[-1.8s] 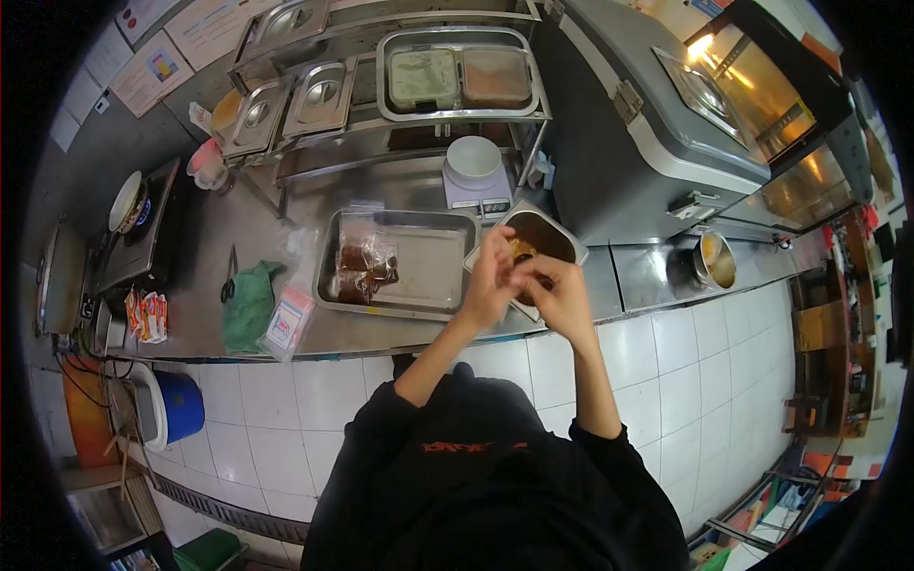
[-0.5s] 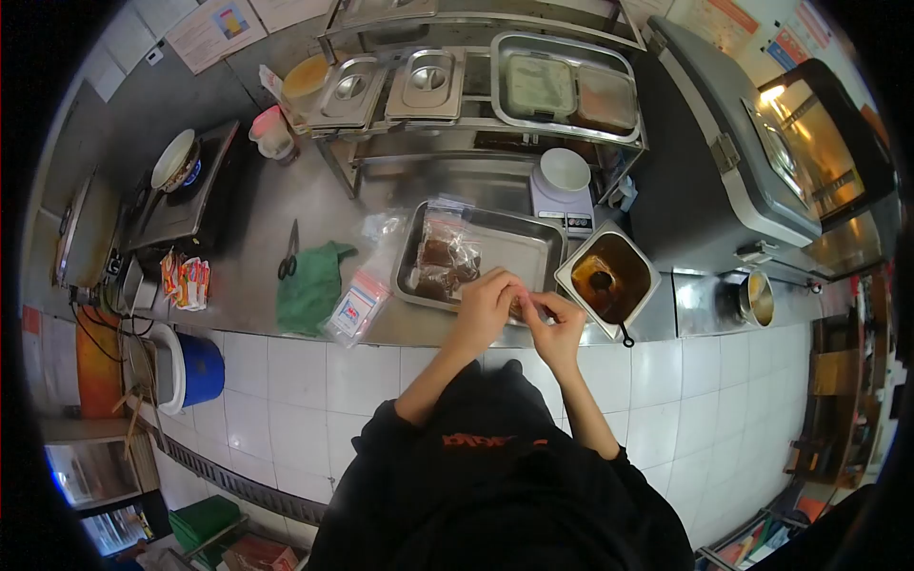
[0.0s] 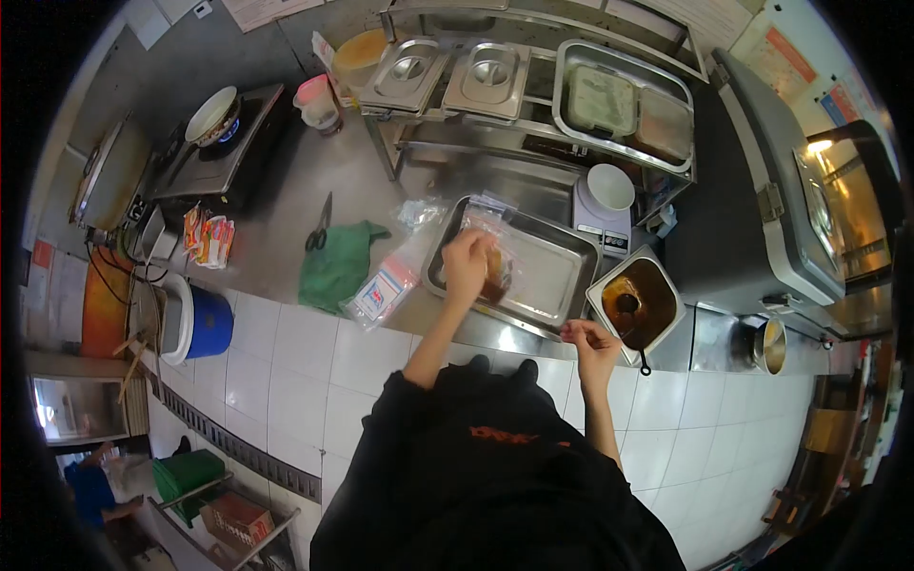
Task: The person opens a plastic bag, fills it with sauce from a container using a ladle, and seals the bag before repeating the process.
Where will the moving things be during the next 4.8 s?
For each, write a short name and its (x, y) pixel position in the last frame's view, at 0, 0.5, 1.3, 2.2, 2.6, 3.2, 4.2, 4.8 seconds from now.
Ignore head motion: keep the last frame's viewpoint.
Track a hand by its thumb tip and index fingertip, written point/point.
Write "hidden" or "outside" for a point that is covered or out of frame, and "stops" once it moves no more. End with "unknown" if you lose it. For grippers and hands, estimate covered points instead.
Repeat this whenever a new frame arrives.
small clear zip bag: hidden (404, 251) (507, 271) (530, 298) (558, 291) (629, 288) (635, 292) (620, 292)
left hand: (485, 237)/(487, 234) (396, 232)/(395, 228) (486, 253)/(484, 257) (531, 284)/(528, 288) (543, 280)/(533, 281) (609, 289)/(603, 283) (625, 305)/(635, 289) (628, 297)/(627, 292)
right hand: (574, 322)/(569, 319) (558, 337)/(553, 335) (517, 282)/(514, 284) (520, 296)/(535, 297) (570, 292)/(571, 292) (655, 271)/(649, 271) (657, 297)/(661, 282) (670, 340)/(675, 324)

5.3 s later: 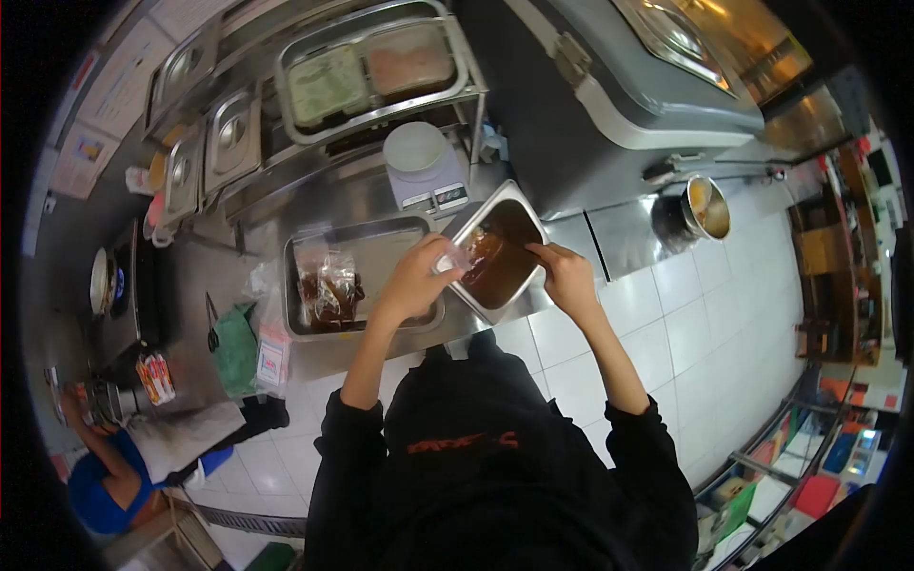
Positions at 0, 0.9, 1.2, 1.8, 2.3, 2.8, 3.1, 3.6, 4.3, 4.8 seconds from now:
black ladle: (511, 246) (507, 249) (502, 244) (509, 254) (508, 234) (512, 228) (516, 224) (515, 243) (511, 242) (487, 257)
square steel sauce container: (496, 253) (495, 247) (498, 248) (497, 245) (497, 239) (504, 238) stops
right hand: (549, 264)/(532, 243) (543, 260)/(534, 244) (546, 265)/(533, 249) (544, 269)/(536, 257) (542, 249)/(534, 238) (546, 247)/(540, 234) (548, 244)/(546, 236) (548, 250)/(539, 236) (558, 248)/(545, 239) (533, 265)/(513, 257)

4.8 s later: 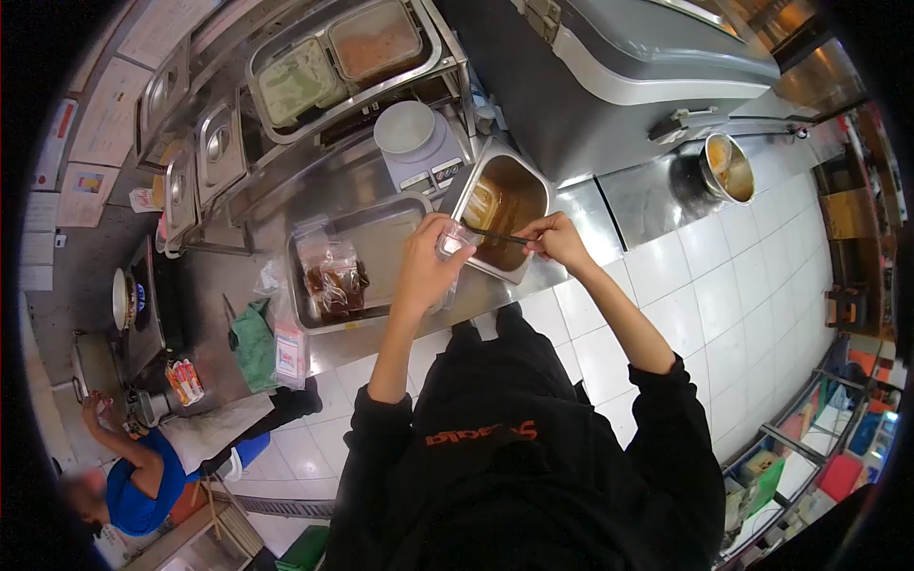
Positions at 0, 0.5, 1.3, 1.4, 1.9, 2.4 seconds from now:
small clear zip bag: (453, 246) (431, 247) (434, 217) (436, 211) (432, 203) (433, 201)
black ladle: (490, 234) (502, 216) (483, 142) (477, 142) stops
left hand: (469, 246)/(460, 229) (443, 244)/(441, 230) (456, 227)/(426, 180) (458, 223)/(426, 173) (461, 214)/(427, 157) (461, 213)/(426, 154)
right hand: (539, 240)/(517, 233) (569, 239)/(547, 225) (595, 193)/(573, 161) (590, 194)/(571, 159) (596, 199)/(573, 163) (602, 186)/(577, 163)

